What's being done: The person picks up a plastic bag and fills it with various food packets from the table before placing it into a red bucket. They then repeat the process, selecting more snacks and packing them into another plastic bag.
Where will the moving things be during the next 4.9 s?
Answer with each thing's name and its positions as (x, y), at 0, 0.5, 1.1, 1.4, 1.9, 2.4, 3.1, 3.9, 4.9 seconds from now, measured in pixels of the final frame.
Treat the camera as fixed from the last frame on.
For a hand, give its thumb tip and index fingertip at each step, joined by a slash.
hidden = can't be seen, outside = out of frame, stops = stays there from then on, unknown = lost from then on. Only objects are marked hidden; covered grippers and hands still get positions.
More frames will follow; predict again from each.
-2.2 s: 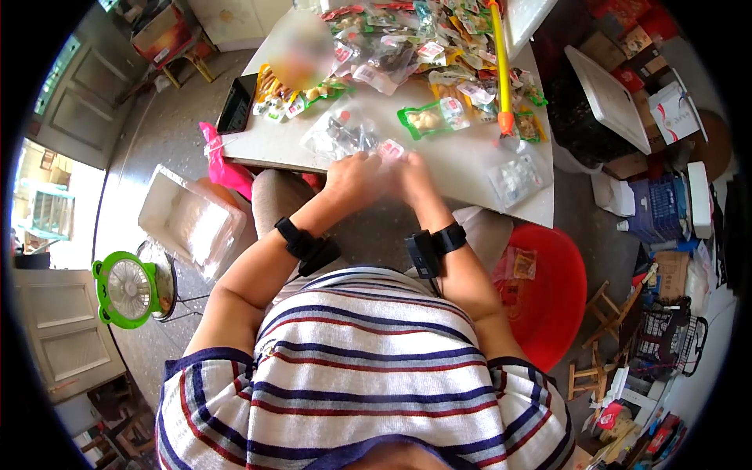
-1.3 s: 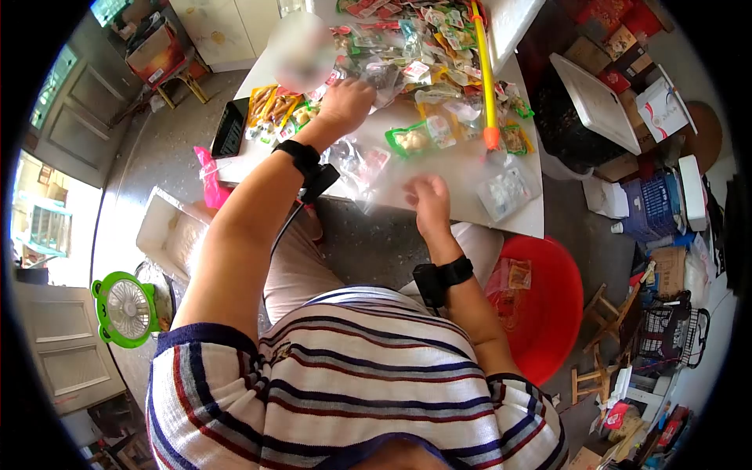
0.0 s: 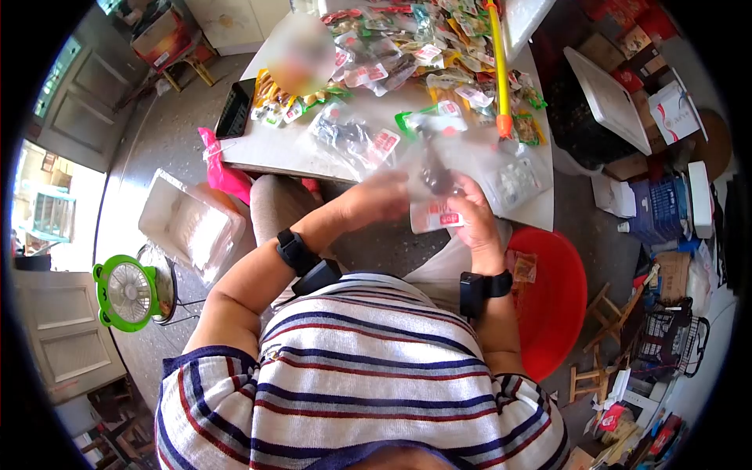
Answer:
clear zip plastic bag: (353, 141) (353, 141) (355, 146) (349, 144) (351, 141) (344, 149) (335, 146) (371, 185) (566, 299)
clear packet of dark snack with red label: (435, 182) (436, 182) (435, 199) (417, 187) (422, 187) (378, 161) (350, 148) hidden hidden
left hand: (404, 187)/(414, 180) (417, 192)/(417, 187) (382, 177)/(379, 177) (383, 176)/(377, 175) (375, 178)/(374, 177) (376, 188)/(374, 186) (370, 204)/(372, 190) (329, 178)/(345, 164) (365, 228)/(371, 230)
right hand: (450, 201)/(444, 172) (459, 197)/(451, 181) (451, 207)/(447, 195) (435, 192)/(430, 183) (439, 191)/(441, 182) (396, 168)/(388, 160) (376, 169)/(370, 169) (405, 179)/(411, 177) (569, 300)/(566, 302)

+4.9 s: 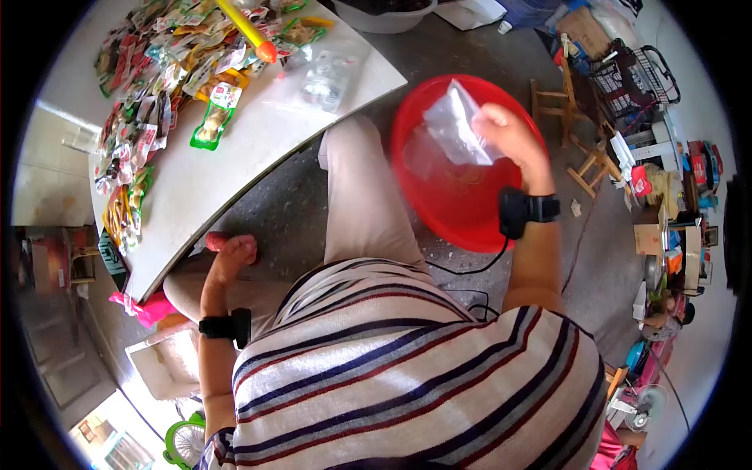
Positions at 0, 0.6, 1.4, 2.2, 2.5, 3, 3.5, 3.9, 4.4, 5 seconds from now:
clear zip plastic bag: (458, 127) (446, 173) (413, 179) hidden hidden hidden hidden hidden hidden hidden
clear zip plastic bag: hidden hidden hidden (182, 359) (178, 363) (140, 316) (163, 234) (172, 234) (160, 233) (171, 232)
green packet of pale snack: (215, 116) (215, 116) (215, 116) (215, 116) (215, 116) (215, 116) (215, 116) (213, 122) (212, 141) (211, 131)
left hand: (247, 246)/(255, 241) (251, 253)/(254, 251) (223, 256)/(225, 250) (192, 361)/(195, 361) (174, 371)/(177, 371) (146, 316)/(145, 318) (170, 223)/(171, 224) (196, 212)/(187, 206) (186, 209)/(180, 197) (195, 207)/(185, 197)
right hand: (473, 124)/(474, 128) (477, 196)/(476, 194) (416, 125)/(414, 118) (325, 129)/(324, 121) (297, 135)/(296, 128) (195, 230)/(195, 221) (187, 196)/(190, 202) (198, 116)/(200, 103) (208, 121)/(216, 121) (209, 133)/(205, 128)

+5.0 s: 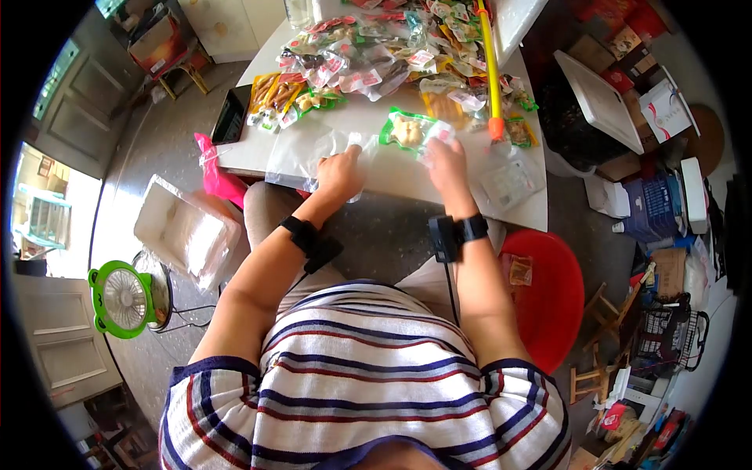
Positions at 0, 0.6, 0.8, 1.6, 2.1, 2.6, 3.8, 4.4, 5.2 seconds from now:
clear zip plastic bag: (320, 161) (330, 155) (339, 151) (363, 145) (358, 148) (359, 154) (361, 165) (350, 155) (356, 153)
green packet of pale snack: (415, 132) (409, 172) (409, 161) (376, 148) (369, 148) (362, 148) (376, 154) (364, 148) (357, 147)
green packet of pale snack: (301, 106) (301, 106) (301, 106) (301, 106) (301, 106) (301, 106) (341, 127) (441, 168) (401, 164)
left hand: (358, 169)/(356, 152) (367, 172)/(368, 162) (375, 172)/(376, 167) (381, 174)/(381, 170) (386, 176)/(385, 174) (334, 128)/(329, 118) (327, 130)/(329, 127) (381, 186)/(377, 173) (386, 177)/(381, 177)
right hand: (430, 142)/(429, 134) (430, 168)/(426, 160) (427, 164)/(426, 156) (397, 164)/(393, 163) (394, 154)/(387, 159) (410, 163)/(407, 161) (387, 173)/(401, 148) (460, 180)/(457, 167) (405, 172)/(396, 169)

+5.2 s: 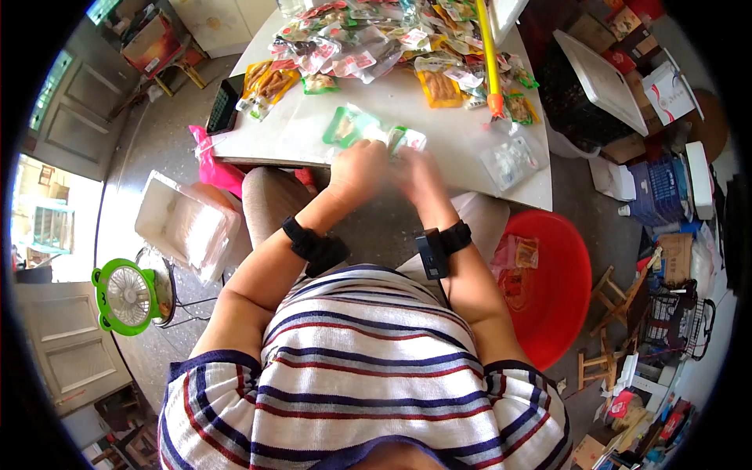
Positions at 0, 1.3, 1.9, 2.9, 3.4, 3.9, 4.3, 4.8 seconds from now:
clear zip plastic bag: (349, 133) (339, 132) (390, 113) (463, 235) (565, 272) (521, 323) (503, 328) hidden
green packet of pale snack: (397, 143) (351, 131) (385, 121) (455, 247) hidden hidden hidden hidden
left hand: (381, 156)/(376, 156) (338, 166)/(343, 155) (346, 85)/(353, 80) (410, 184)/(418, 183) (350, 225)/(350, 224) (341, 225)/(342, 226) (347, 224)/(344, 229) (300, 187)/(299, 183)
right hand: (401, 150)/(392, 148) (397, 134)/(393, 129) (447, 97)/(446, 98) (488, 219)/(491, 214) (571, 272)/(569, 272) (536, 328)/(533, 331) (510, 323)/(510, 324) (529, 237)/(530, 234)

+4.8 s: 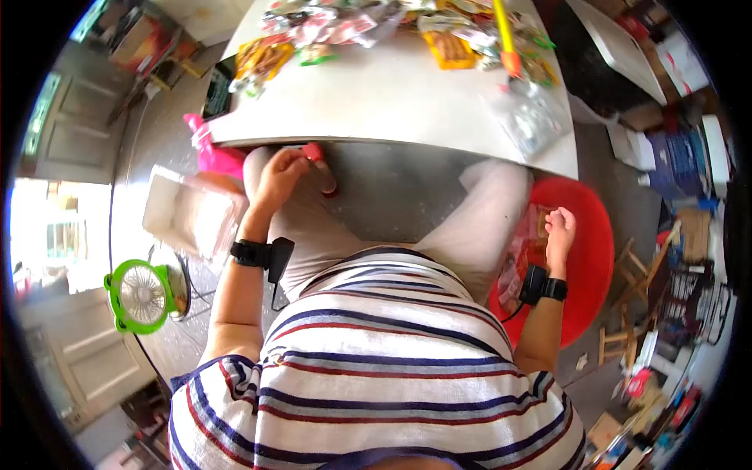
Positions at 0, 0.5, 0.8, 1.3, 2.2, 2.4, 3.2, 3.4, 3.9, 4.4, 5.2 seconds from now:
clear zip plastic bag: hidden hidden hidden (207, 213) (337, 147) (334, 132) (281, 96) (272, 57) (283, 85) (281, 90) (311, 85)
clear packet of dark snack with red label: hidden hidden hidden hidden (332, 21) (332, 21) (332, 21) (332, 21) (332, 21) (340, 15) (428, 101)
left hand: (304, 164)/(304, 159) (196, 217)/(182, 212) (216, 227)/(208, 222) (202, 223)/(203, 224) (334, 166)/(337, 169) (350, 156)/(336, 138) (260, 85)/(259, 77) (281, 104)/(286, 86) (319, 120)/(320, 111) (317, 125)/(320, 114) (357, 108)/(354, 110)
right hand: (555, 208)/(556, 204) (521, 191)/(523, 183) (517, 179)/(516, 172) (502, 171)/(500, 165) (344, 150)/(340, 150) (350, 137)/(350, 140) (329, 101)/(336, 104) (311, 102)/(317, 108) (362, 49)/(364, 46) (368, 23)/(369, 19) (476, 117)/(467, 108)

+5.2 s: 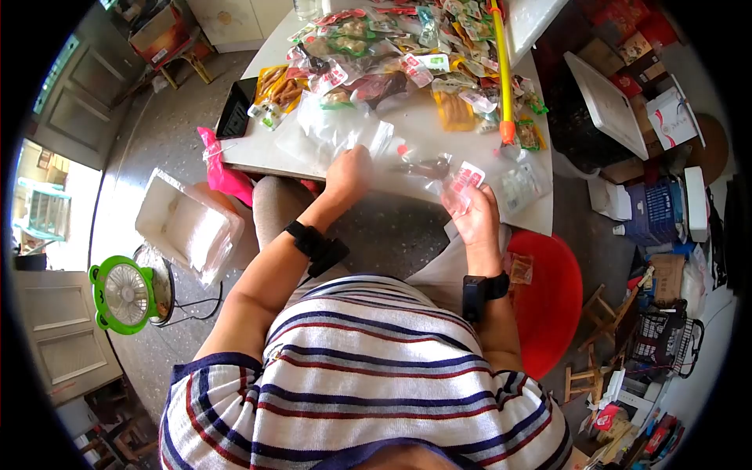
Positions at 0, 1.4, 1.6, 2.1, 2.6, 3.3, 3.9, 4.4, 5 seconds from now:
clear zip plastic bag: (333, 133) (343, 152) (344, 146) (362, 165) (362, 165) (353, 153) (357, 153) (357, 157) (340, 155)
clear packet of dark snack with red label: (435, 170) (363, 160) (358, 146) (369, 163) (369, 163) (356, 150) (359, 149) hidden hidden
clear packet of dark snack with red label: (382, 85) (382, 85) (382, 85) (388, 83) (401, 110) (445, 200) (422, 197) (374, 165) (354, 159)
left hand: (368, 159)/(364, 160) (387, 180)/(383, 179) (388, 180)/(384, 177) (362, 97)/(357, 85) (377, 99)/(375, 102) (379, 177)/(371, 165) (375, 177)/(372, 177) (381, 195)/(376, 194) (373, 206)/(375, 190)
right hand: (471, 185)/(464, 176) (401, 174)/(396, 179) (389, 163)/(385, 165) (409, 168)/(405, 167) (458, 144)/(465, 139) (473, 212)/(476, 198) (445, 203)/(448, 194) (391, 178)/(385, 175) (379, 175)/(372, 170)

